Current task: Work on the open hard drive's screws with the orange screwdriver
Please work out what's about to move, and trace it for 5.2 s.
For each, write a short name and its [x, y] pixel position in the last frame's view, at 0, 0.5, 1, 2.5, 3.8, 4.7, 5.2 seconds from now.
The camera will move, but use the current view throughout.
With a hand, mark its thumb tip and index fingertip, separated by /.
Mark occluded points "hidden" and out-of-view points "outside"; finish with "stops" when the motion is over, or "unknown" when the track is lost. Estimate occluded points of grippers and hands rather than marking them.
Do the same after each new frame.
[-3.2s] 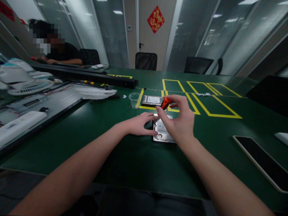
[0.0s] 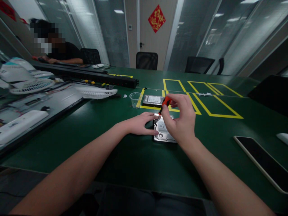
right hand: [166, 106]/[163, 98] [163, 106]/[166, 99] [166, 106]/[163, 97] [160, 106]/[165, 98] [169, 106]/[162, 96] [163, 107]/[164, 98] [165, 108]/[165, 97]

